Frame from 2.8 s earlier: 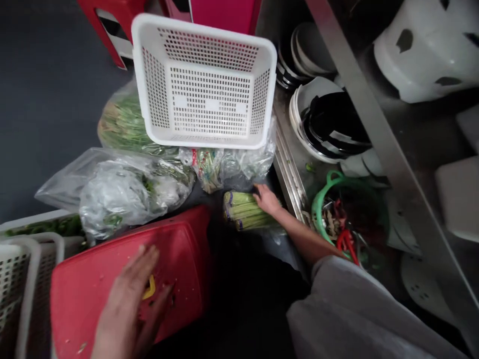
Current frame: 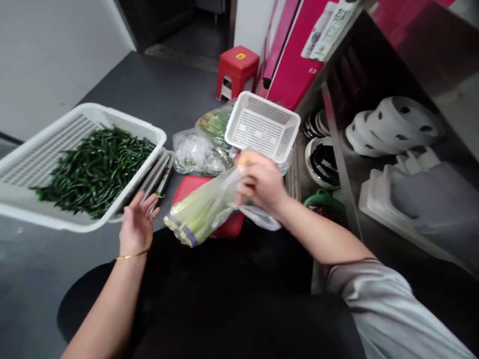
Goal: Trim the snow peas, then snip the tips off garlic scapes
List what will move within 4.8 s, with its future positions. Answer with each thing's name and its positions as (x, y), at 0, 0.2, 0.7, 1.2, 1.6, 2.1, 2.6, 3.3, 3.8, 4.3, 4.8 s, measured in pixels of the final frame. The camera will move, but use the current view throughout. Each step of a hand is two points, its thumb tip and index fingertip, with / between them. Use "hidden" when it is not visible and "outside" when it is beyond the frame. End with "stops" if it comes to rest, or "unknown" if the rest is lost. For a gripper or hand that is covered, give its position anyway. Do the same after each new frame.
clear plastic bag of garlic scapes: (207, 207) (199, 229) (188, 239) (200, 215) (206, 209) (210, 211) (207, 209) (203, 207) (200, 207) (205, 202) (204, 200)
left hand: (136, 209)/(150, 195) (185, 247)/(174, 217) (149, 258)/(149, 256) (133, 238)/(132, 241) (213, 257)/(221, 243) (199, 222)/(191, 205) (219, 237)/(213, 241) (226, 224)/(221, 228) (229, 229)/(223, 229) (232, 224)/(226, 216) (227, 219)/(220, 221)
right hand: (243, 168)/(247, 165) (213, 182)/(214, 178) (210, 203)/(212, 197) (227, 242)/(224, 228) (233, 236)/(226, 232) (233, 228)/(233, 224) (239, 232)/(242, 232) (240, 219)/(237, 218) (228, 225)/(226, 219) (227, 220)/(226, 217) (228, 219)/(227, 220)

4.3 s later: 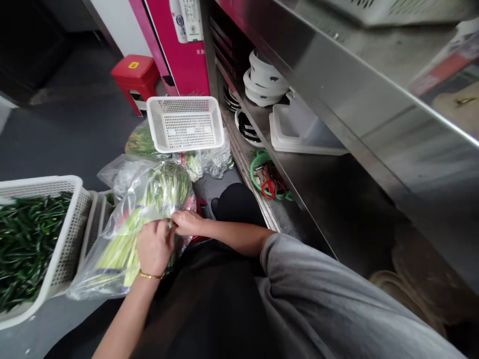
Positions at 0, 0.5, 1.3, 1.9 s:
left hand: (171, 226)/(167, 222) (171, 225)/(170, 229) (167, 226)/(166, 231) (160, 228)/(158, 235)

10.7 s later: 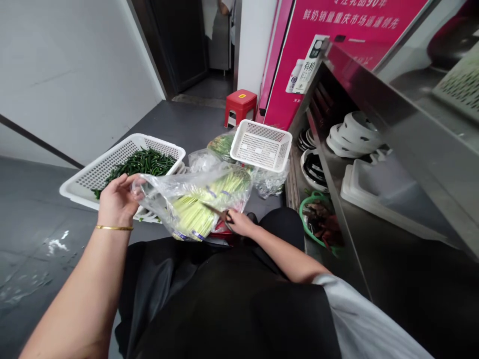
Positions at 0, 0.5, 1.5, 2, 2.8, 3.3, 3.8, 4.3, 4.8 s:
clear plastic bag of garlic scapes: (205, 201) (206, 204) (207, 213) (211, 207) (224, 194) (229, 204) stops
bunch of garlic scapes: hidden hidden (216, 215) (216, 211) (207, 196) (185, 197) (184, 205) (188, 207) (186, 208)
black-handled scissors: (223, 215) (330, 143) (280, 204) (247, 185) (254, 182) (224, 237) (220, 241) (221, 237) (248, 218)
blue tape band: hidden hidden (226, 210) (224, 207) (204, 209) (185, 198) (184, 207) stops
left hand: (130, 177)/(141, 177) (128, 163)/(139, 164) (216, 223)/(214, 223) (216, 219)/(215, 209) (205, 214)/(211, 203) (166, 195)/(197, 184) (182, 223)/(199, 192) (197, 224)/(203, 214) (193, 226)/(203, 212)
right hand: (229, 222)/(230, 220) (289, 171)/(299, 177) (255, 218)/(251, 228) (236, 190)/(240, 190) (239, 187)/(241, 188) (224, 253)/(224, 256) (218, 242)/(215, 260) (222, 235)/(222, 255) (249, 210)/(243, 237)

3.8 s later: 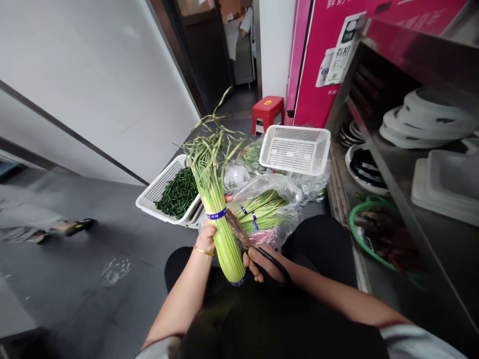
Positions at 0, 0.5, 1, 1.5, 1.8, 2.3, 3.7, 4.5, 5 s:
bunch of garlic scapes: (217, 212) (221, 214) (219, 215) (225, 214) (224, 215) (221, 217) (233, 216) (235, 218) (239, 217)
black-handled scissors: (251, 247) (251, 244) (276, 226) (250, 202) (250, 198) (279, 176) (273, 220) (281, 221) (278, 220)
blue tape band: (217, 214) (220, 215) (218, 217) (223, 214) (220, 219) (258, 179) hidden hidden hidden
left hand: (215, 229)/(230, 201) (229, 230)/(235, 221) (226, 231)/(234, 219) (230, 231)/(241, 216) (225, 238)/(241, 225) (226, 232)/(236, 220) (244, 230)/(240, 223) (244, 234)/(242, 228) (250, 234)/(245, 226)
right hand: (247, 248)/(247, 266) (251, 242)/(253, 262) (276, 218)/(273, 245) (246, 212)/(251, 209) (244, 207)/(248, 205) (269, 187)/(270, 184) (268, 229)/(284, 220) (276, 229)/(291, 226) (272, 229)/(288, 224)

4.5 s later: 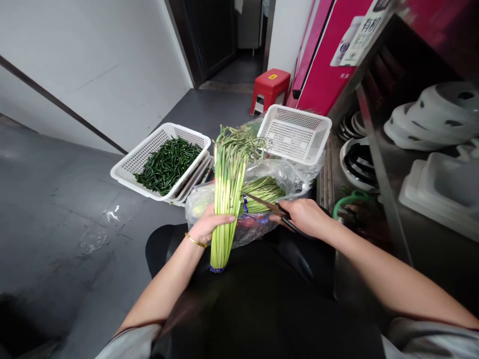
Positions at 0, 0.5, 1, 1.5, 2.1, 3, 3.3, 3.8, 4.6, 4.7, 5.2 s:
black-handled scissors: (275, 208) (273, 207) (276, 211) (282, 211) (276, 209) (272, 221) (270, 224) (278, 217) stops
left hand: (236, 219)/(233, 212) (242, 219)/(237, 210) (235, 212)/(233, 205) (230, 206)/(230, 204) (240, 215)/(236, 207) (237, 216)/(235, 207) (237, 216)/(234, 208) stops
right hand: (270, 216)/(284, 213) (265, 216)/(281, 211) (269, 221)/(283, 214) (278, 220)/(292, 217) (272, 218)/(286, 211) (272, 228)/(285, 223) (271, 233)/(282, 226) (271, 225)/(286, 221) (276, 227)/(288, 225) (275, 228)/(287, 224) (276, 229)/(286, 220)

